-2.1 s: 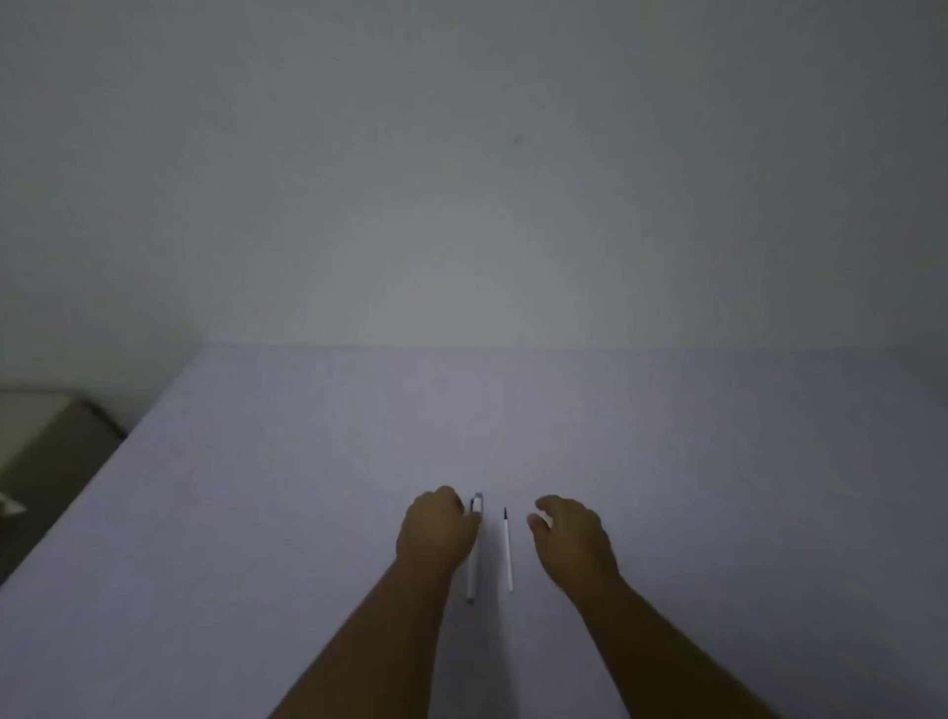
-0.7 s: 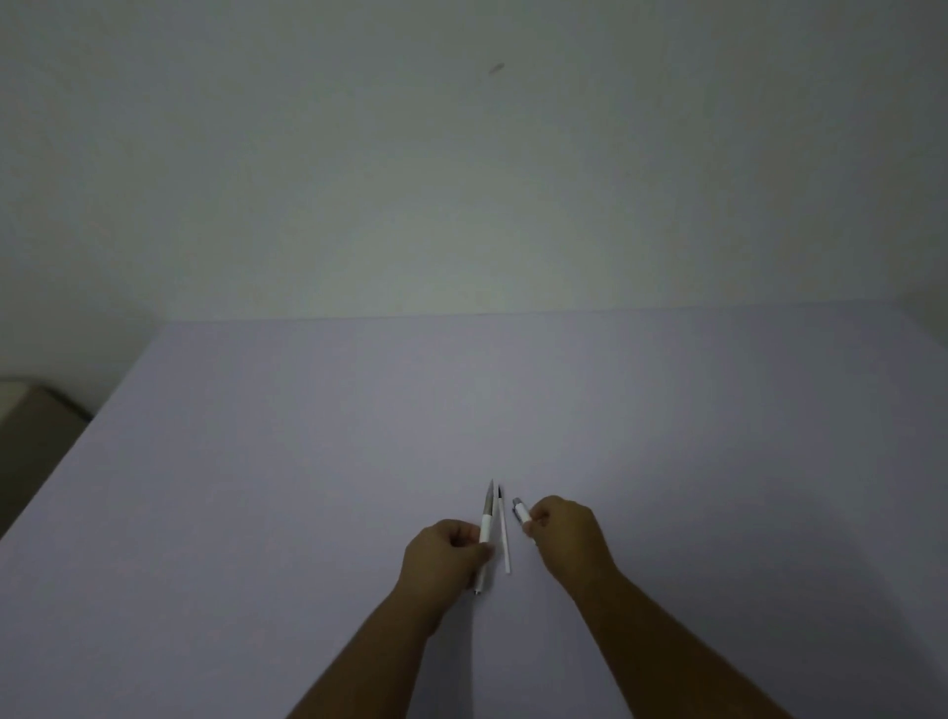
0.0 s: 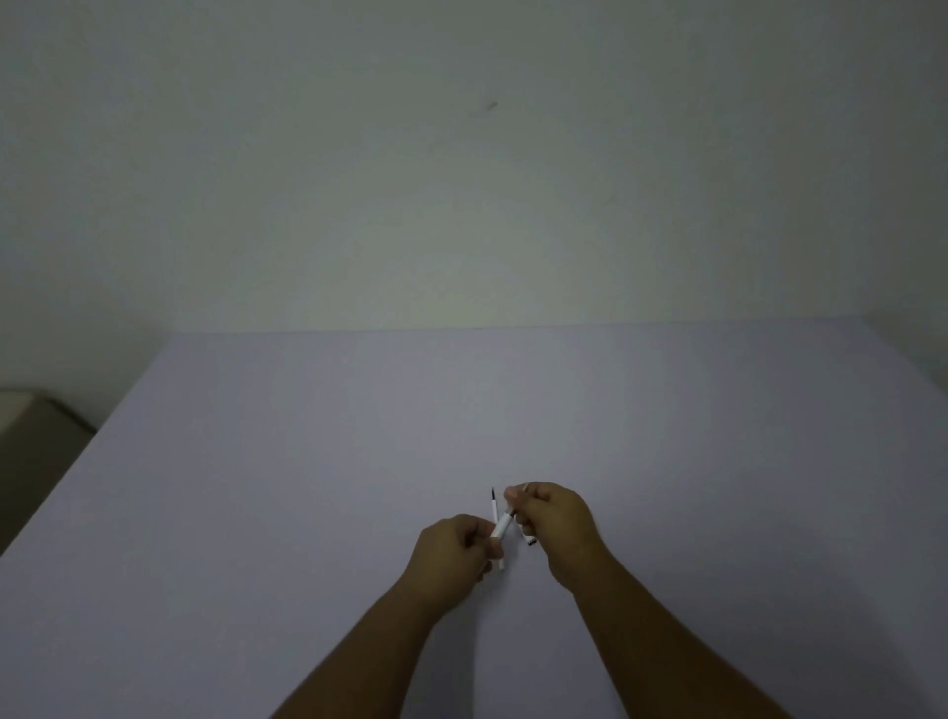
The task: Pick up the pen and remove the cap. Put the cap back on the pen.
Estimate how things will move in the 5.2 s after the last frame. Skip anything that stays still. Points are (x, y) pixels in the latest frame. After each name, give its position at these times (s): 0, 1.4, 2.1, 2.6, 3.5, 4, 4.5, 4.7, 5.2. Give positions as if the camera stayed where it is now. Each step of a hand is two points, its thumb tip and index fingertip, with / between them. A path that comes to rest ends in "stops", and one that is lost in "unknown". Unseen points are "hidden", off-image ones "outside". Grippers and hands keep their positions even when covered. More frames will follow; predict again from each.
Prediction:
white pen barrel: (492, 541) (497, 530) (498, 520) (499, 517) (487, 535) (493, 543) (503, 540) (493, 543) (479, 540)
silver pen tip section: (515, 507) (522, 498) (530, 487) (527, 484) (539, 512) (538, 514) (541, 523) stops
clear ink refill with black and yellow end: hidden hidden hidden hidden (505, 491) (509, 498) (570, 464) (573, 520) (558, 529)
left hand: (489, 542)/(502, 543) (494, 522)/(499, 522) (496, 515)/(500, 515) (498, 514)/(503, 512) (485, 541)/(500, 518) (491, 550)/(504, 523) (503, 544)/(514, 517) (494, 543)/(493, 518) (478, 541)/(479, 529)
right hand: (507, 491)/(509, 511) (522, 479)/(522, 493) (519, 482)/(511, 477) (518, 475)/(518, 471) (543, 515)/(539, 506) (543, 507)/(542, 500) (562, 467)/(557, 472) (561, 510)/(567, 521) (558, 505)/(566, 511)

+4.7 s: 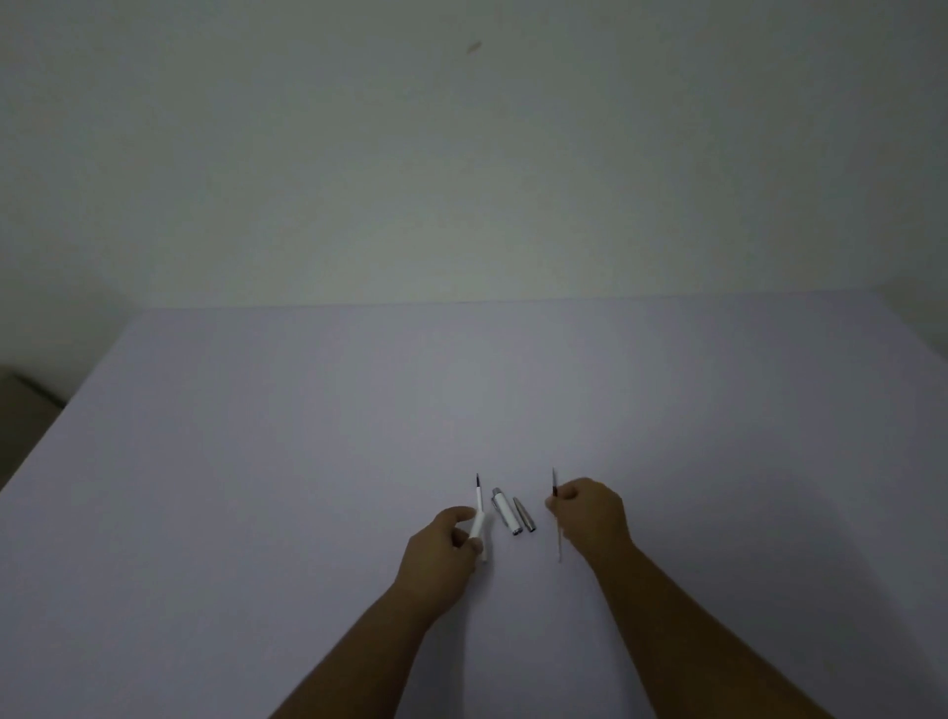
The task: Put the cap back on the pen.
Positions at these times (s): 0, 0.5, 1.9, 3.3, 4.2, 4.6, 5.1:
white pen barrel: (474, 535) (460, 531) (477, 539) (476, 533) (490, 525) stops
silver pen tip section: (524, 514) (524, 514) hidden (519, 461) (515, 486) stops
white ink refill: (480, 503) (480, 503) (496, 512) (500, 493) hidden hidden hidden
clear ink refill with black and yellow end: (558, 514) (543, 523) hidden (551, 559) stops
left hand: (475, 535)/(476, 508) (459, 533)/(460, 519) (481, 540)/(485, 529) (479, 536)/(489, 503) (493, 520)/(498, 505) stops
right hand: (548, 499)/(554, 512) (545, 494)/(554, 500) (506, 488)/(503, 509) (523, 454)/(516, 464) (497, 475)/(507, 487) (499, 468)/(525, 499) (505, 479)/(505, 486)

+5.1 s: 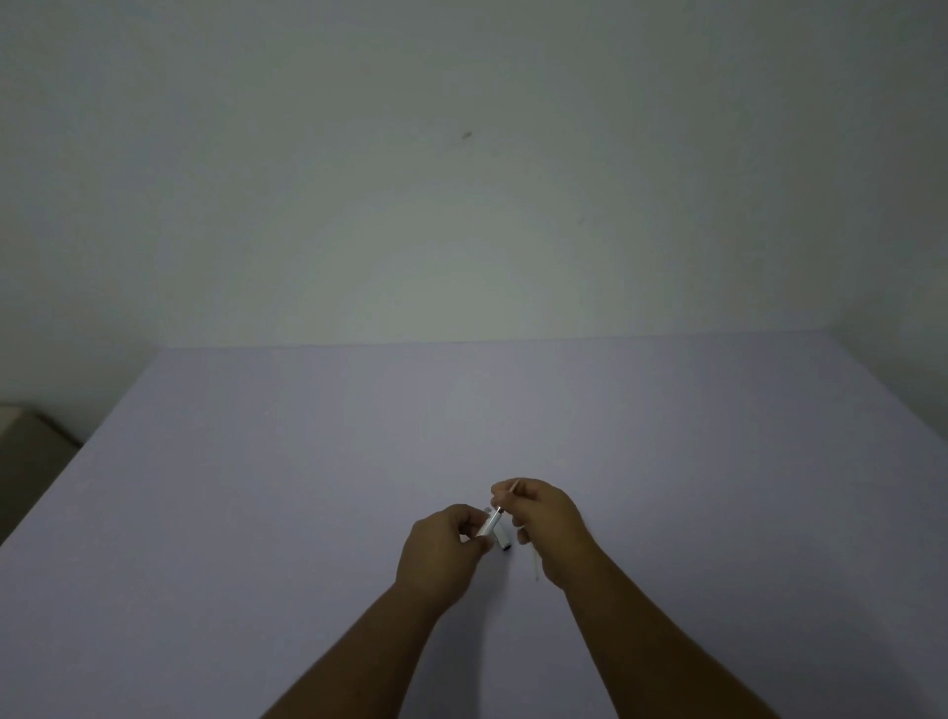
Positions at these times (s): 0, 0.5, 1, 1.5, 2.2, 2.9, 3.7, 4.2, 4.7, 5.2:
white pen barrel: (483, 532) (480, 535) (485, 534) (488, 532) (475, 530) (445, 542) (483, 550) (485, 559) (495, 548) (494, 547)
white pen cap with clip: (502, 537) (502, 537) (502, 537) (502, 537) (502, 537) (488, 505) (497, 494) (489, 505) stops
silver pen tip section: (507, 497) (505, 499) (511, 500) (509, 501) (489, 494) (454, 499) hidden hidden hidden hidden
clear ink refill with black and yellow end: (535, 560) (535, 560) (535, 560) (535, 560) (535, 560) (535, 560) (535, 560) (535, 560) (528, 533) (525, 531)
left hand: (486, 527)/(488, 515) (484, 529)/(483, 516) (487, 528)/(487, 521) (492, 526)/(488, 517) (488, 532)/(482, 526) (466, 543)/(456, 539) (500, 550)/(491, 547) (503, 548)/(493, 547) (506, 548)/(488, 539) (509, 544)/(485, 534)
right hand: (494, 490)/(494, 496) (489, 488)/(493, 494) (491, 482)/(511, 509) (499, 484)/(502, 498) (492, 473)/(489, 482) (483, 488)/(488, 496) (489, 485)/(490, 495) (532, 494)/(528, 507) (534, 541)/(536, 543) (528, 540)/(530, 547)

